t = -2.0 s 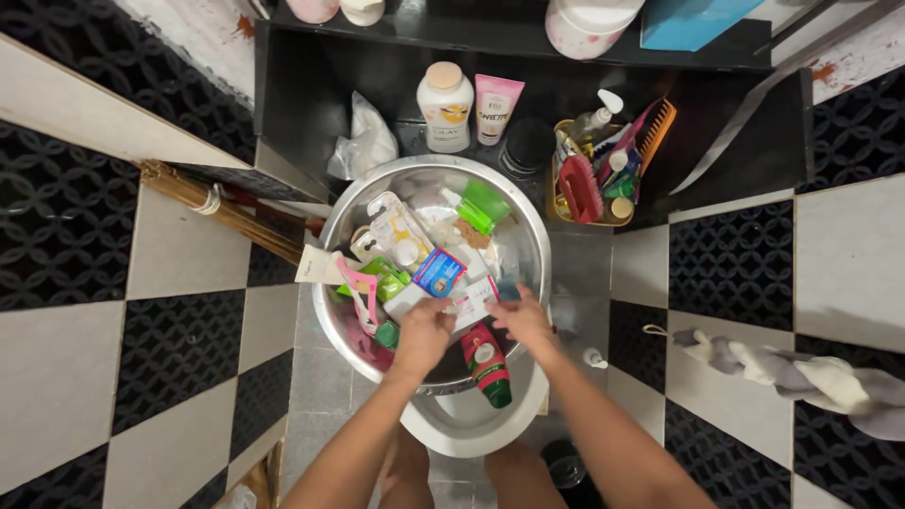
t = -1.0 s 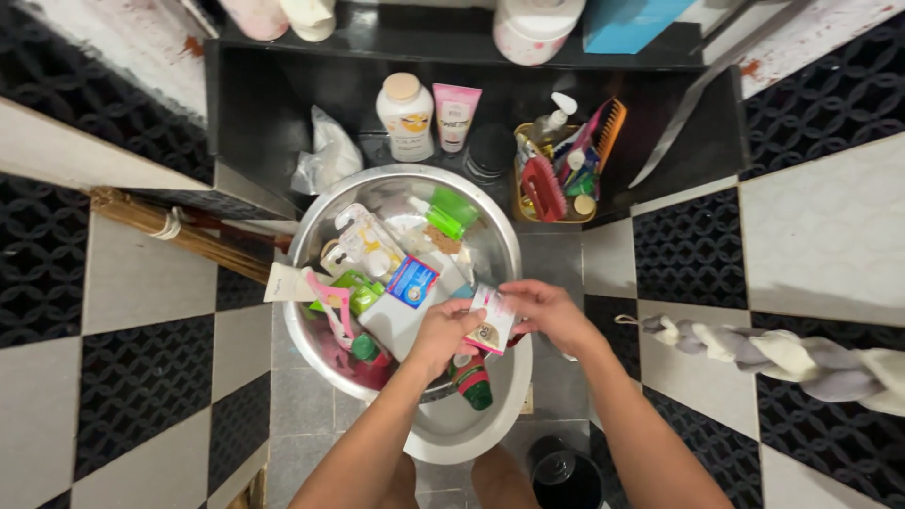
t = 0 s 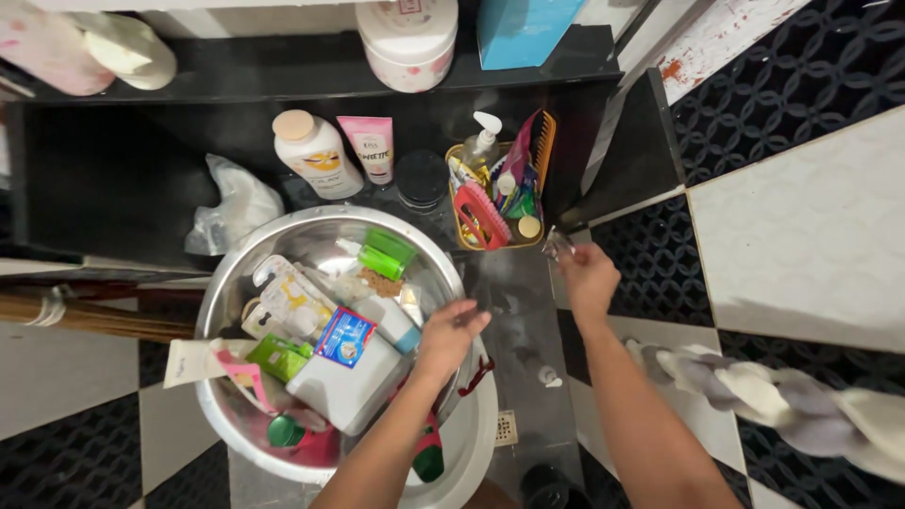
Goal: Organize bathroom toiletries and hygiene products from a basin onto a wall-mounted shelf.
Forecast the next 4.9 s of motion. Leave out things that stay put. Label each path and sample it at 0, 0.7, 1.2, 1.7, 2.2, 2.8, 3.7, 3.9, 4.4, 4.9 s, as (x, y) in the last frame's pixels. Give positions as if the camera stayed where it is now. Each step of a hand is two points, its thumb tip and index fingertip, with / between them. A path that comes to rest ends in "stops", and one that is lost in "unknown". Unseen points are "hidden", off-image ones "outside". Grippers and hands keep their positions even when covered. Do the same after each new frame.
white and pink sachet: (557, 246) (545, 218) (514, 212) stops
gray container with toothbrush packs: (346, 379) (346, 379) (365, 378) (359, 381) (355, 359) (318, 373) outside hidden hidden hidden
blue and red Colgate packet: (345, 336) (345, 336) (355, 326) (348, 330) (329, 310) (352, 328) (366, 427) (293, 305) hidden hidden
left hand: (487, 316)/(476, 305) (402, 307)/(393, 298) (341, 332)/(330, 318) (331, 337)/(326, 324) (220, 333)/(219, 321) (207, 344)/(201, 327) outside unknown
right hand: (567, 252)/(571, 252) (541, 223)/(548, 210) (487, 269)/(488, 253) (351, 318)/(360, 324) (355, 351)/(340, 304) (356, 348)/(354, 322) (349, 405)/(349, 270) (328, 317)/(311, 100) unknown

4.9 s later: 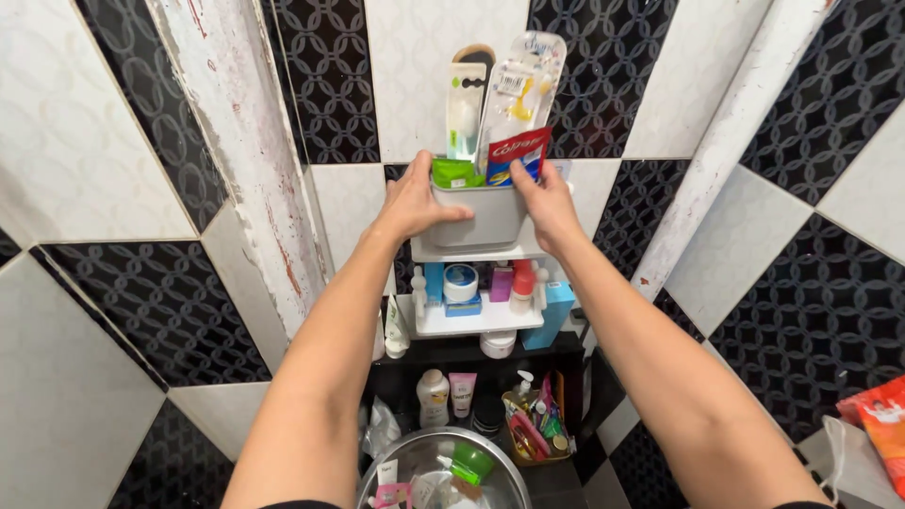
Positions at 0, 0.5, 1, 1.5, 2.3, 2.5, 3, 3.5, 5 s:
gray container with toothbrush packs: (478, 216) (472, 210) (469, 236) stops
blue and red Colgate packet: (516, 157) (519, 164) hidden hidden hidden hidden hidden hidden (497, 207)
red bottle with green cap: outside outside outside outside outside outside outside (431, 443) (459, 414)
white tube with blue cap: (467, 499) (467, 499) (467, 499) (467, 499) outside outside outside (517, 468) (564, 386)
left hand: (473, 217)/(438, 163) (470, 217)/(433, 165) (437, 282)/(403, 229) (393, 506)/(375, 479) outside outside outside (435, 452)/(424, 435) (532, 409)/(532, 398)
right hand: (515, 163)/(513, 159) (503, 165)/(519, 160) (518, 249)/(526, 217) (506, 444)/(503, 438) outside outside/(480, 508) outside (510, 488)/(518, 466) (562, 387)/(560, 380)

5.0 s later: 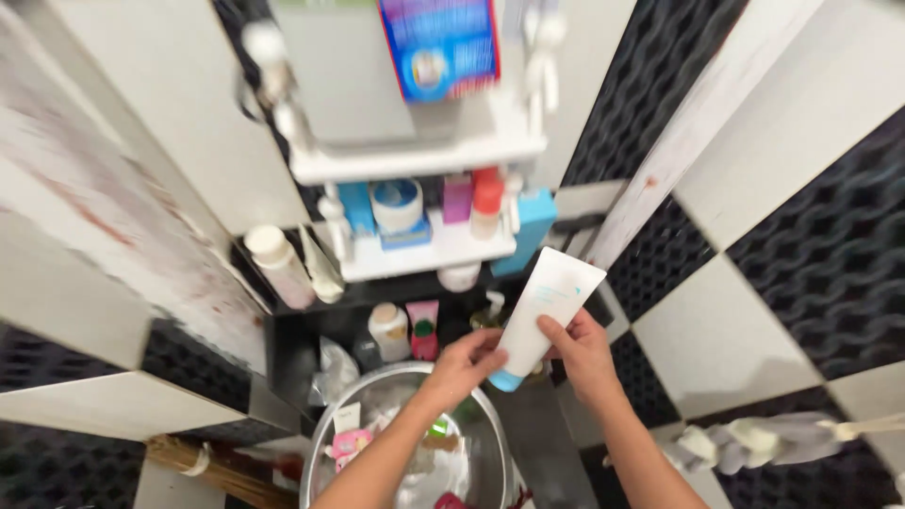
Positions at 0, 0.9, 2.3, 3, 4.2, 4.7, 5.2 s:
white tube with blue cap: (546, 314) outside hidden hidden (492, 28) stops
white and pink soap box: hidden hidden hidden (402, 422) (437, 428) (461, 396) (517, 236)
left hand: (504, 351)/(504, 335) (443, 328)/(424, 284) (369, 421)/(350, 397) (383, 494)/(373, 486) (427, 453)/(403, 420) (421, 384)/(440, 365) (502, 249)/(471, 232)
right hand: (544, 320)/(542, 309) outside unknown

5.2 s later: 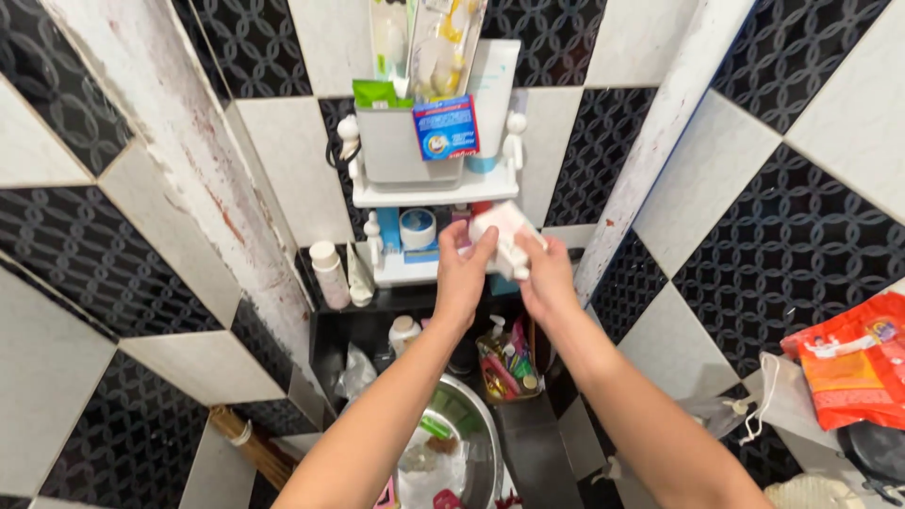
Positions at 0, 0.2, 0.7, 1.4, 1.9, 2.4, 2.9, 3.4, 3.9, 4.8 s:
white tube with blue cap: (492, 96) (492, 96) (492, 96) (492, 65) (493, 85) hidden hidden hidden hidden hidden
white and pink soap box: (506, 236) (501, 189) (484, 180) (472, 177) (483, 171) hidden hidden hidden hidden hidden
pink spouted refill pouch: (387, 495) (387, 495) (387, 495) (387, 495) (387, 495) (387, 495) (387, 495) (378, 454) (432, 409) (407, 351)
large stainless steel basin: (431, 450) (431, 450) (431, 450) (431, 450) (431, 450) (431, 450) (431, 450) (392, 434) (415, 469) (413, 499)
left hand: (492, 236)/(472, 227) (504, 228)/(478, 207) (479, 207)/(463, 199) (489, 241)/(486, 203) (506, 240)/(494, 202) (408, 342)/(410, 330) (374, 480)/(366, 479) (351, 478)/(333, 459) outside outside
right hand: (520, 236)/(523, 231) (515, 183)/(510, 182) (522, 112)/(552, 98) (513, 18)/(519, 18) (500, 47)/(509, 35) unknown

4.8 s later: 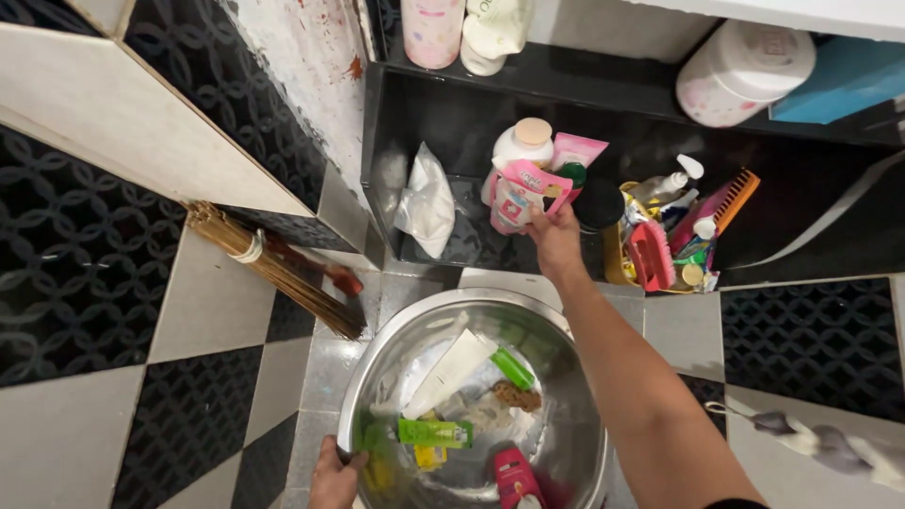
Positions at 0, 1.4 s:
pink spouted refill pouch: (525, 197) (501, 212)
large stainless steel basin: (474, 417) (517, 398)
left hand: (365, 453)/(349, 445) (404, 429)/(398, 411)
right hand: (532, 206)/(536, 193) (529, 372)/(548, 355)

